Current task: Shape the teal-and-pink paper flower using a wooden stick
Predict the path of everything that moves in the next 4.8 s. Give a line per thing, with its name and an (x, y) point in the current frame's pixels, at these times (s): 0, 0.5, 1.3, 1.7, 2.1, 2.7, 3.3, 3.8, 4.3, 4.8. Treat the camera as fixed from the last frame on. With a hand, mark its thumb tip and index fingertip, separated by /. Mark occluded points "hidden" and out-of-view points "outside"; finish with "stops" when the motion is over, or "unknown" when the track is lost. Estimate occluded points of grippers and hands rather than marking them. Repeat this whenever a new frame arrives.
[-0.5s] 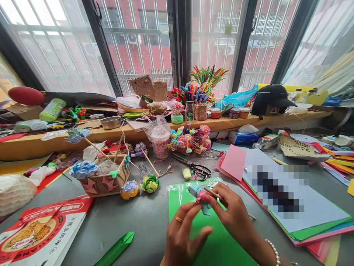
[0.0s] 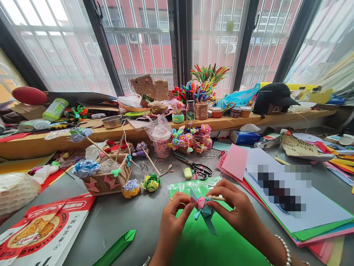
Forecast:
teal-and-pink paper flower: (204, 207) (202, 213) (201, 220) (199, 219) (196, 217) (196, 219) (196, 218) (187, 212) (201, 207) (202, 201)
wooden stick: (227, 200) (231, 208) (229, 223) (230, 224) (226, 226) (225, 226) (226, 218) (224, 216) (228, 209) (229, 204)
left hand: (194, 203)/(195, 208) (194, 205)/(196, 210) (197, 208)/(194, 213) (194, 207)/(194, 211) (190, 204)/(192, 208) (190, 204)/(191, 208) (193, 208)/(193, 211) (187, 197)/(186, 198) (187, 204)/(188, 186) (201, 231)/(193, 189)
right hand: (208, 201)/(206, 199) (213, 207)/(204, 206) (212, 219)/(204, 217) (215, 221)/(205, 219) (211, 220)/(202, 217) (207, 221)/(200, 217) (208, 217)/(201, 215) (202, 239)/(198, 201) (204, 222)/(199, 196) (207, 212)/(201, 192)

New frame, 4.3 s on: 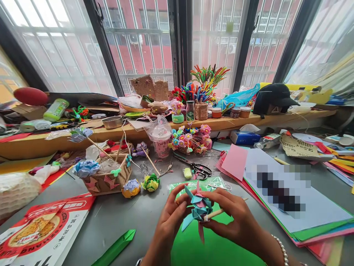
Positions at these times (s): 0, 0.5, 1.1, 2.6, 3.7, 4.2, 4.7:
teal-and-pink paper flower: (200, 207) (201, 200) (197, 207) (199, 219) (197, 212) (191, 213) (190, 216)
wooden stick: (226, 208) (228, 204) (225, 206) (227, 221) (225, 207) (226, 201) (225, 205)
left hand: (186, 203)/(188, 185) (199, 230)/(192, 189) (202, 221)/(197, 193) (203, 236)/(203, 210) (201, 225)/(200, 204) (201, 235)/(196, 202) (197, 234)/(194, 203)
right hand: (203, 222)/(198, 196) (206, 211)/(200, 192) (207, 216)/(198, 195) (206, 230)/(205, 216) (207, 226)/(203, 206) (207, 205)/(202, 199) (205, 207)/(209, 212)

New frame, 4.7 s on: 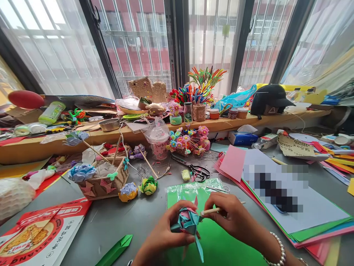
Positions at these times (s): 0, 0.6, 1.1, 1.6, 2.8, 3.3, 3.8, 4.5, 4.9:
teal-and-pink paper flower: (189, 220) (199, 187) (195, 197) (197, 202) (198, 200) (194, 195) (184, 195) (196, 202) (197, 203)
wooden stick: (223, 208) (229, 196) (225, 204) (228, 205) (223, 211) (222, 227) (219, 225) (225, 206) (227, 205)
left hand: (195, 239)/(193, 207) (190, 211)/(188, 200) (187, 203)/(186, 209) (190, 204)/(189, 201) (196, 214)/(201, 204) (195, 211)/(193, 205) (188, 207)/(185, 199) (194, 214)/(189, 209) (196, 215)/(193, 211)
right hand: (204, 210)/(208, 216) (210, 191)/(218, 201) (203, 208)/(201, 197) (206, 205)/(202, 201) (205, 211)/(198, 207) (211, 230)/(195, 218) (205, 246)/(194, 217) (210, 216)/(208, 215) (210, 213)/(207, 210)

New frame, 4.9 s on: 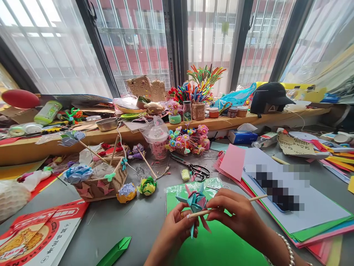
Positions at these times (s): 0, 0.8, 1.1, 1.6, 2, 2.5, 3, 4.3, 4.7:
teal-and-pink paper flower: (196, 203) (200, 199) (197, 200) (198, 198) (196, 199) (194, 201) (196, 199) (193, 196) (195, 196)
wooden stick: (228, 205) (225, 203) (223, 208) (237, 204) (227, 206) (225, 206) (225, 207) stops
left hand: (196, 217)/(193, 211) (184, 210)/(187, 204) (193, 216)/(200, 209) (192, 215)/(198, 212) (191, 216)/(199, 212) (188, 217)/(200, 213) (193, 216)/(199, 212) (190, 215)/(197, 214) (191, 216)/(200, 214)
right hand: (210, 214)/(207, 211) (204, 206)/(204, 211) (201, 211)/(197, 213) (203, 209)/(199, 214) (202, 210)/(200, 215) (201, 210)/(200, 215) (205, 213)/(197, 211) (200, 210)/(199, 213) (197, 209)/(202, 215)

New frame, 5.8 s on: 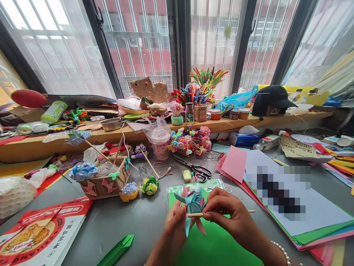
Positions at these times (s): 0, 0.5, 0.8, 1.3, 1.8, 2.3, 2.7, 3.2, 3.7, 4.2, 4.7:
teal-and-pink paper flower: (195, 204) (195, 205) (194, 205) (193, 205) (192, 204) (194, 204) (194, 200) (193, 200) (192, 200) (196, 198) (197, 194)
wooden stick: (221, 213) (225, 211) (226, 211) (224, 209) (223, 209) (225, 209) (225, 210) (224, 210) (222, 207) (224, 207) (225, 205)
left hand: (185, 204)/(189, 201) (193, 207)/(196, 214) (186, 201)/(193, 208) (192, 204)/(192, 209) (195, 205)/(192, 207) (193, 204)/(193, 206) (199, 211)/(192, 193) (201, 210)/(193, 196) (201, 210)/(191, 195) (197, 211)/(195, 207) (201, 208)/(201, 213)
right hand: (203, 214)/(203, 217) (207, 214)/(204, 218) (209, 215)/(201, 217) (205, 213)/(201, 213) (202, 212)/(200, 213) (208, 213)/(201, 216) (209, 214)/(200, 213) (208, 213)/(199, 214) (205, 208)/(200, 211) (207, 208)/(200, 210) (208, 205)/(202, 208)

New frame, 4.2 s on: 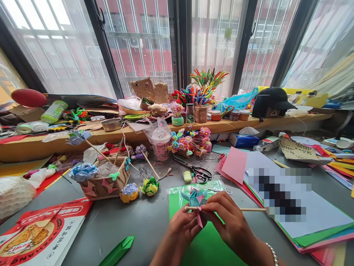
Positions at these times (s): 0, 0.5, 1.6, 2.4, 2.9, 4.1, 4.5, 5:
teal-and-pink paper flower: (197, 199) (198, 195) (200, 197) (194, 196) (199, 201) (200, 204) (203, 211) (205, 206)
wooden stick: (226, 209) (227, 206) (230, 209) (236, 209) (231, 213) (232, 207) stops
left hand: (199, 213)/(197, 208) (203, 210)/(202, 215) (206, 215)/(205, 217) (202, 210)/(202, 210) (206, 214)/(210, 227) (208, 220)/(211, 224) (207, 228)/(214, 231) (209, 236)/(192, 194)
right hand: (209, 209)/(202, 212) (210, 207)/(203, 210) (215, 214)/(206, 211) (217, 211)/(213, 200) (212, 216)/(208, 215) (213, 216)/(213, 214) (211, 233)/(208, 194) (208, 218)/(204, 196)

